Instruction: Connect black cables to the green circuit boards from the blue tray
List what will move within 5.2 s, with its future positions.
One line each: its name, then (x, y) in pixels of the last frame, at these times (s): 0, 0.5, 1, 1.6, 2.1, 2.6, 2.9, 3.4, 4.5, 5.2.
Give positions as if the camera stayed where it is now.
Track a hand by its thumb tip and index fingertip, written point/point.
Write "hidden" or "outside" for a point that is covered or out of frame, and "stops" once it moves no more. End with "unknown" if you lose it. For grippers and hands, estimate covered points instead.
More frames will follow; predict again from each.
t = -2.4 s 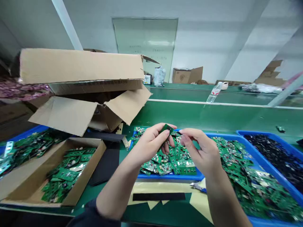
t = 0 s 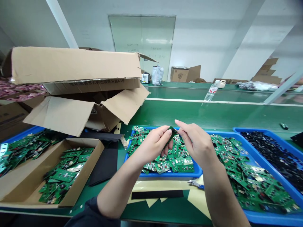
green circuit board: (170, 135) (170, 135) (165, 129) (175, 132) (175, 132) (171, 130) (172, 132) (177, 136) (167, 127) (169, 130)
thin black strip: (177, 131) (179, 128) (181, 124) (186, 125) (184, 124) (179, 122) (169, 107) (181, 122) (177, 144) (184, 163)
left hand: (174, 131)/(171, 144) (172, 132)/(168, 147) (165, 127)/(171, 134) (175, 137)/(182, 132) (173, 136)/(181, 137) (172, 136)/(177, 118) (176, 136)/(176, 120) (187, 145)/(184, 128) (170, 133)/(166, 123) (174, 136)/(172, 126)
right hand: (182, 132)/(173, 121) (182, 133)/(177, 121) (181, 143)/(175, 138) (183, 133)/(181, 138) (181, 133)/(177, 137) (184, 138)/(179, 128) (184, 134)/(180, 125) (183, 132)/(178, 132) (187, 159)/(178, 164) (179, 140)/(179, 143)

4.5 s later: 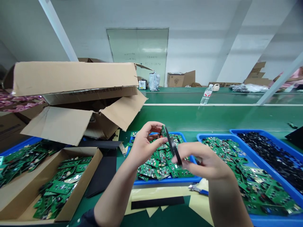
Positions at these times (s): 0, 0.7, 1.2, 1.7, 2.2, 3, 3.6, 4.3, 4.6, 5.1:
green circuit board: (164, 132) (165, 135) (171, 142) (174, 142) (172, 147) (172, 145) (173, 152) (173, 143) (168, 139) (167, 139)
thin black strip: (173, 149) (180, 167) (199, 174) (176, 140) (186, 138) (195, 142) (195, 141) (208, 137) (200, 140) (223, 156)
left hand: (167, 138)/(163, 129) (171, 141)/(168, 131) (176, 157)/(171, 138) (178, 158)/(174, 142) (173, 147)/(172, 139) (175, 144)/(175, 135) (176, 157)/(177, 153) (175, 154)/(176, 143) (168, 143)/(173, 135) (162, 142)/(173, 143)
right hand: (183, 163)/(174, 169) (175, 145)/(175, 147) (174, 147)/(180, 156) (178, 143)/(180, 147) (175, 144)/(184, 123) (182, 138)/(180, 141) (185, 136)/(180, 137) (246, 151)/(246, 121) (255, 126)/(239, 118) (195, 127)/(187, 134)

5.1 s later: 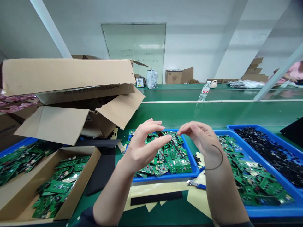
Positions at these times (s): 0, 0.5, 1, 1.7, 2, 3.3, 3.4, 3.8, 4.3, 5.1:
green circuit board: (163, 137) (162, 137) (160, 137) (159, 136) (166, 144) (178, 138) (179, 140) (177, 146) (175, 142) (174, 135)
thin black strip: (219, 151) (201, 174) (188, 193) (201, 174) (203, 174) (207, 176) (209, 177) (209, 177) (200, 171) (186, 163)
left hand: (159, 139)/(169, 140) (159, 139)/(165, 141) (161, 138)/(168, 139) (163, 137)/(166, 142) (162, 143)/(165, 150) (176, 147)/(184, 129) (176, 149)/(185, 131) (179, 158)/(184, 139) (182, 147)/(182, 147) (174, 138)/(181, 133)
right hand: (191, 124)/(183, 131) (171, 147)/(172, 156) (167, 148)/(169, 163) (176, 142)/(179, 153) (174, 147)/(177, 156) (179, 146)/(185, 156) (180, 148)/(187, 157) (181, 154)/(186, 163) (180, 148)/(186, 156) (176, 140)/(182, 150)

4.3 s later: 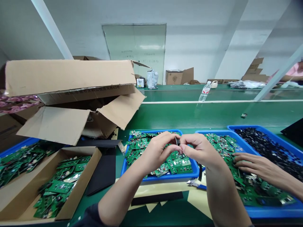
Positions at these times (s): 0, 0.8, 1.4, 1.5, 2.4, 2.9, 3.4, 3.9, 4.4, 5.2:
green circuit board: (176, 143) (174, 136) (166, 141) (165, 141) (167, 142) (183, 129) (232, 146) hidden hidden hidden
thin black strip: (200, 171) (187, 163) (196, 149) (183, 154) (185, 155) (194, 134) (236, 141) (219, 137) (201, 133) (176, 135)
left hand: (182, 147)/(182, 147) (175, 138)/(182, 134) (158, 124)/(171, 124) (157, 125)/(170, 123) (161, 133)/(164, 131) (159, 128)/(159, 120) (155, 138)/(154, 134) (157, 149)/(158, 143) (161, 143)/(159, 145) (159, 125)/(160, 126)
right hand: (181, 148)/(186, 156) (176, 140)/(183, 150) (180, 142)/(185, 138) (173, 150)/(176, 141) (175, 150)/(176, 141) (190, 134)/(189, 128) (224, 140)/(227, 147) (227, 143)/(228, 146) (193, 133)/(196, 134) (170, 135)/(172, 128)

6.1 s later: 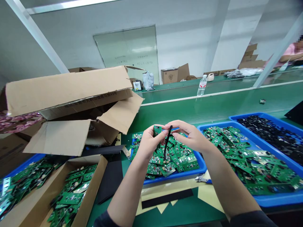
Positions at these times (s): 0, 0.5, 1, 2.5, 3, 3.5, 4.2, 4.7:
thin black strip: (167, 141) (165, 150) (170, 143) (189, 155) (188, 156) (175, 132) (172, 121) (172, 125)
green circuit board: (158, 132) (161, 135) (160, 133) (165, 141) (165, 142) (166, 143) (161, 140) (167, 138)
left hand: (170, 131)/(167, 130) (174, 136)/(168, 138) (171, 133)/(169, 132) (168, 137)/(175, 131) (168, 134)/(175, 134) (171, 135)/(177, 137) (165, 131)/(172, 130) (171, 140)/(178, 133)
right hand: (174, 134)/(166, 130) (177, 127)/(168, 120) (170, 134)/(170, 138) (174, 138)/(179, 145) (174, 139)/(179, 145) (177, 133)/(178, 138) (188, 122)/(186, 109) (174, 133)/(174, 136)

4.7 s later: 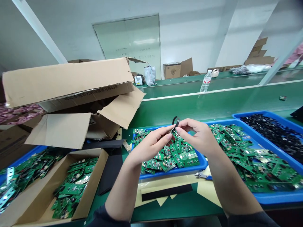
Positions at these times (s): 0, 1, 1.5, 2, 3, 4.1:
thin black strip: (175, 121) (174, 114) (190, 148) (194, 150) (180, 137) (188, 127)
green circuit board: (169, 134) (166, 124) (169, 126) (172, 132) (171, 129) (181, 144)
left hand: (173, 136)/(180, 129) (169, 129)/(168, 118) (169, 130)/(170, 118) (175, 142)/(175, 128) (169, 134)/(172, 124) (183, 143)/(187, 144)
right hand: (177, 129)/(176, 132) (182, 131)/(176, 114) (176, 133)/(177, 141) (174, 136)/(179, 144) (179, 131)/(179, 134) (192, 124)/(188, 126)

